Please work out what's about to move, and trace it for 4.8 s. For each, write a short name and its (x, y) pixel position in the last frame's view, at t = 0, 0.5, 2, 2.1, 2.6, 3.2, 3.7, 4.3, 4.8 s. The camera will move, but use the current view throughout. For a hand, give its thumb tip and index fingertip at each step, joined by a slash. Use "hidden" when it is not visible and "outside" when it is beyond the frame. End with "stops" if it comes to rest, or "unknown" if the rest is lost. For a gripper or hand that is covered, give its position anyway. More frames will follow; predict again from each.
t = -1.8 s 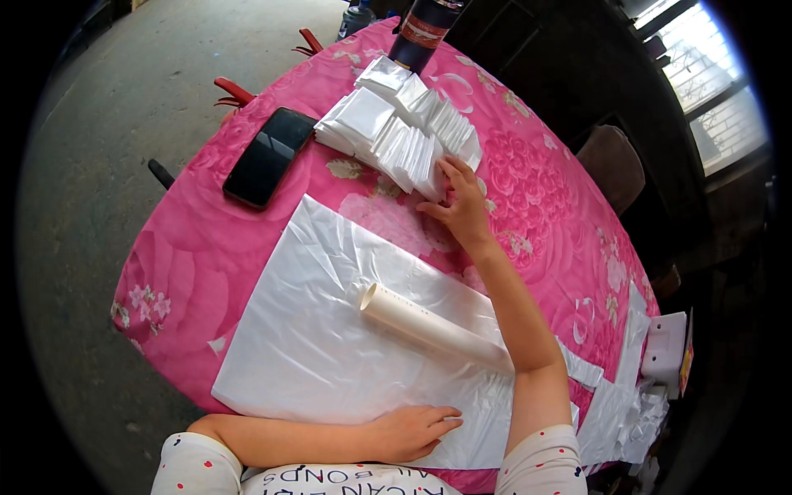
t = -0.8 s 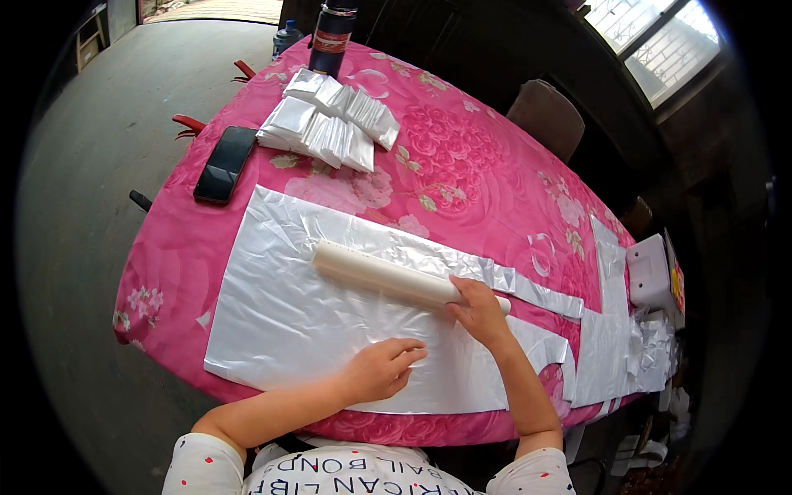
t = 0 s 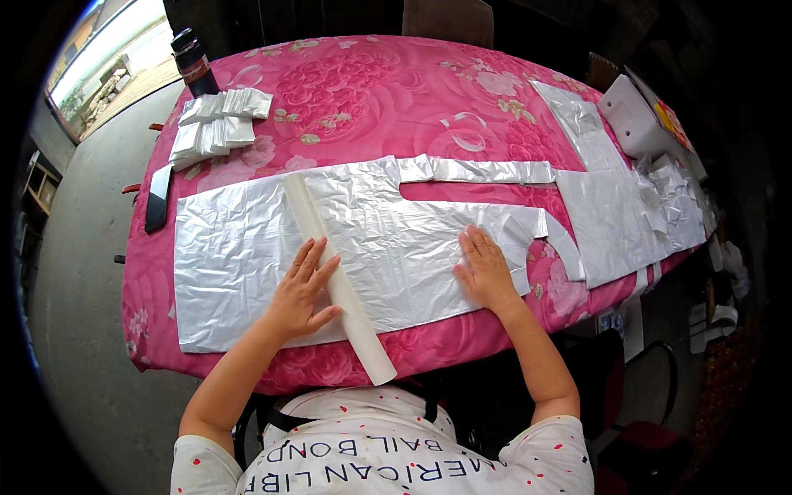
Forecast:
white plastic tube: (335, 280) (335, 277) (332, 277) (332, 277) (332, 277) (332, 277) (332, 277) (332, 277) (378, 273)
left hand: (341, 307)/(337, 258) (338, 305)/(327, 251) (264, 296)/(249, 257) stops
right hand: (455, 267)/(462, 235) (445, 221)/(451, 200) (508, 179)/(509, 164) (515, 181)/(516, 166) (547, 167)/(556, 149) (532, 240)/(541, 220) (415, 261)/(424, 226) (563, 237)/(564, 229) (489, 252)/(499, 250)

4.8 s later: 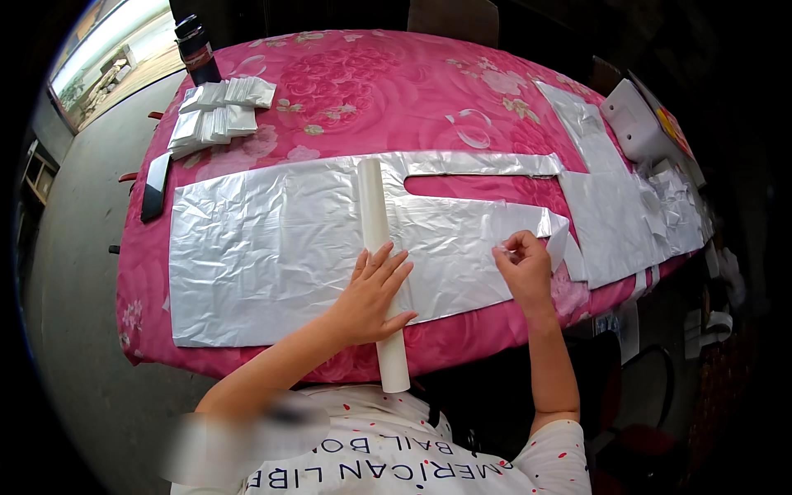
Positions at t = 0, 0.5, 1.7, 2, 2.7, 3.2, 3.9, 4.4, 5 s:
white plastic tube: (382, 269) (384, 271) (399, 269) (405, 269) (408, 272) (402, 270) (267, 273) (256, 273) (259, 272)
thin white plastic apron: (361, 247) (337, 251) (324, 242) (325, 244) (311, 240) (318, 244) (266, 255) (255, 254) (257, 251)
left hand: (410, 314)/(410, 268) (259, 279)/(260, 277) (387, 283)/(380, 242) (392, 285)/(384, 242) (385, 278)/(381, 236) (352, 165)/(370, 177) (216, 289)/(223, 280) (224, 338)/(213, 313) (230, 364)/(215, 343)
right hand: (495, 250)/(505, 249) (389, 372)/(426, 357) (398, 189)/(393, 215) (455, 141)/(446, 136) (236, 288)/(222, 255) (416, 297)/(411, 265) (292, 314)/(275, 274) (254, 308)/(239, 273) (255, 301)/(245, 268)

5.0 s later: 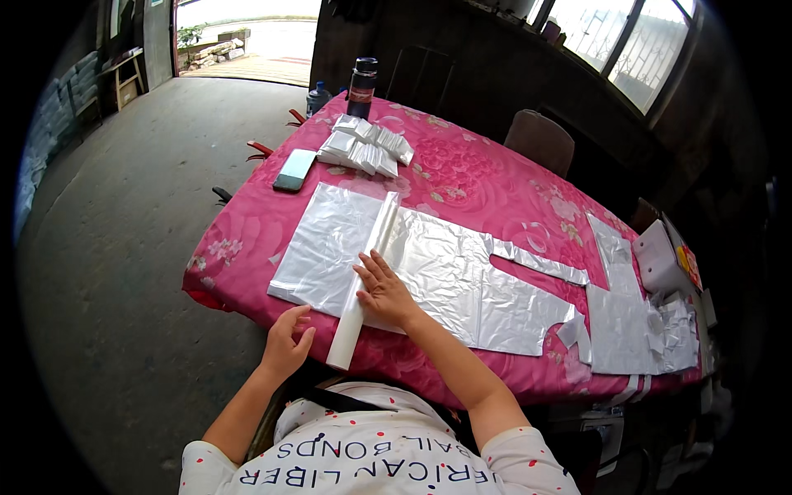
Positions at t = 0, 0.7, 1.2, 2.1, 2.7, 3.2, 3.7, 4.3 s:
white plastic tube: (366, 275) (366, 274) (366, 275) (358, 273) (328, 259) (394, 245) (391, 235) (420, 254)
thin white plastic apron: (368, 260) (367, 262) (367, 263) (360, 262) (333, 244) (401, 229) (404, 225) (431, 244)
left hand: (312, 330)/(308, 308) (313, 341)/(309, 318) (316, 344)/(312, 320) (330, 335)/(320, 306) (319, 345)/(300, 309) (369, 340)/(369, 331) (384, 337)/(374, 329) (384, 346)/(411, 354)
right hand: (356, 293)/(356, 267) (360, 292)/(360, 266) (363, 291)/(361, 265) (340, 290)/(340, 267) (309, 260)/(328, 229) (387, 234)/(378, 232) (390, 306)/(386, 277) (407, 331)/(386, 300)

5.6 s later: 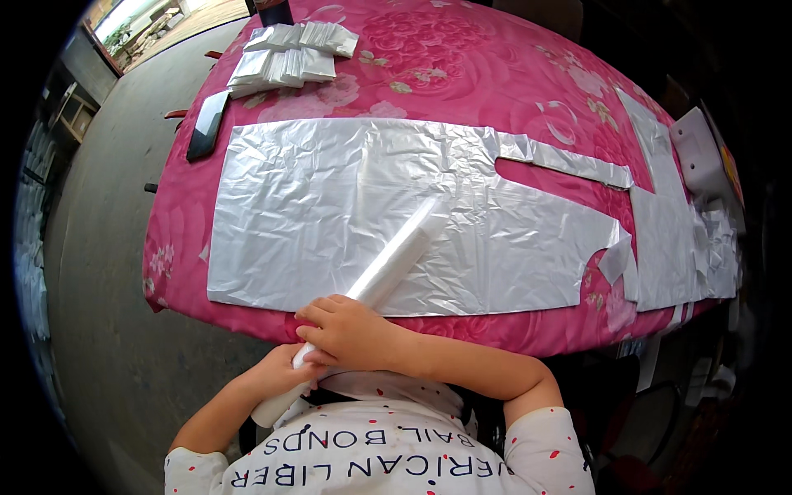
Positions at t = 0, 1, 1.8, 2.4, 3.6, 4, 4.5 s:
white plastic tube: (343, 316) (356, 313) (401, 253) (418, 240) (420, 154) stops
thin white plastic apron: (377, 278) (398, 264) (407, 226) (405, 221) (399, 247) (403, 263) (406, 246)
left hand: (324, 369)/(324, 367) (306, 382)/(315, 377) (397, 303)/(408, 268) (411, 363)/(418, 304) (384, 360)/(407, 335) (377, 350)/(393, 315) (387, 281)/(385, 243)
right hand: (314, 359)/(307, 332) (477, 175)/(478, 183) (438, 148)/(440, 153) (435, 264)/(426, 222) (432, 191)/(414, 161) (420, 301)/(397, 278) (422, 265)/(417, 261)

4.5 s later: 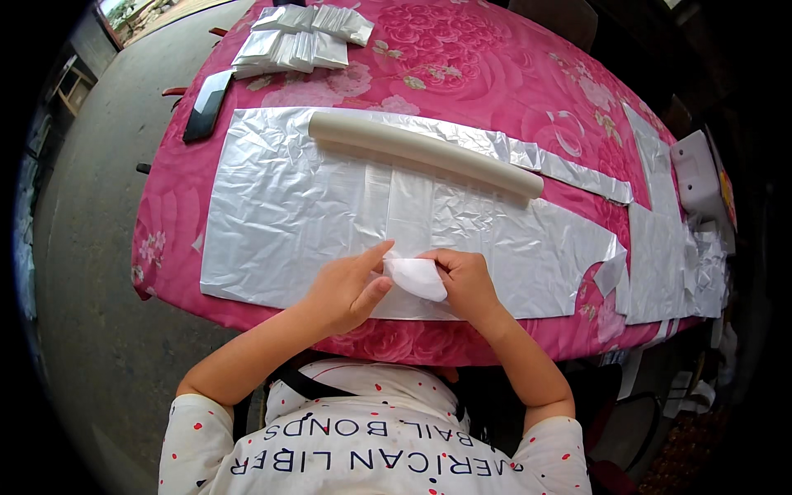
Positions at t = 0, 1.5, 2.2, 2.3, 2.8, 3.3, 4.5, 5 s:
thin white plastic apron: (411, 247) (410, 269) (412, 236) (411, 236) (417, 234) (405, 235) (418, 88) (429, 84)
left hand: (392, 284)/(389, 242) (375, 309)/(403, 280) (390, 242)/(366, 196) (388, 240)/(372, 186) (433, 286)/(414, 212) (376, 278)/(374, 239) (313, 335)/(308, 302) (321, 317)/(325, 287)
right hand: (425, 267)/(420, 263) (432, 290)/(419, 277) (428, 244)/(431, 257) (427, 243)/(430, 258) (422, 255)/(433, 257) (400, 246)/(406, 211) (431, 95)/(431, 98) (497, 193)/(500, 164)

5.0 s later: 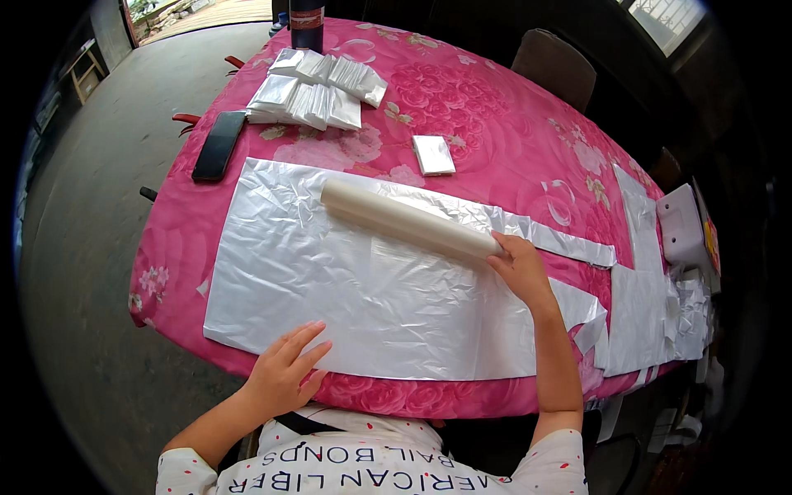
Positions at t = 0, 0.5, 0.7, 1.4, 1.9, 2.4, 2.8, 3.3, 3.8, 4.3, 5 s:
white plastic tube: (421, 226) (432, 288) (451, 299) (462, 307) (464, 314) (468, 317) (468, 317) (468, 317) (468, 317) (468, 321) (472, 324)
thin white plastic apron: (402, 278) (402, 278) (402, 278) (402, 278) (438, 283) (464, 304) (443, 297) (444, 294) (445, 293) (406, 283) (407, 288)
left hand: (322, 371)/(328, 346) (433, 370)/(443, 305) (455, 385)/(467, 328) (470, 388)/(481, 337) (470, 398)/(479, 352) (487, 377)/(489, 341) (450, 348)/(452, 343) (456, 353)/(456, 345) (458, 347)/(457, 342) (345, 313)/(346, 308) (440, 317)/(457, 285)
right hand: (488, 262)/(493, 234) (465, 353)/(470, 322) (534, 320)/(545, 298) (530, 318)/(535, 292) (595, 319)/(595, 316) (489, 360)/(496, 343) (484, 346)/(512, 312) (473, 363)/(479, 331) (630, 334)/(638, 327) (448, 412)/(457, 402) (453, 416)/(461, 410)

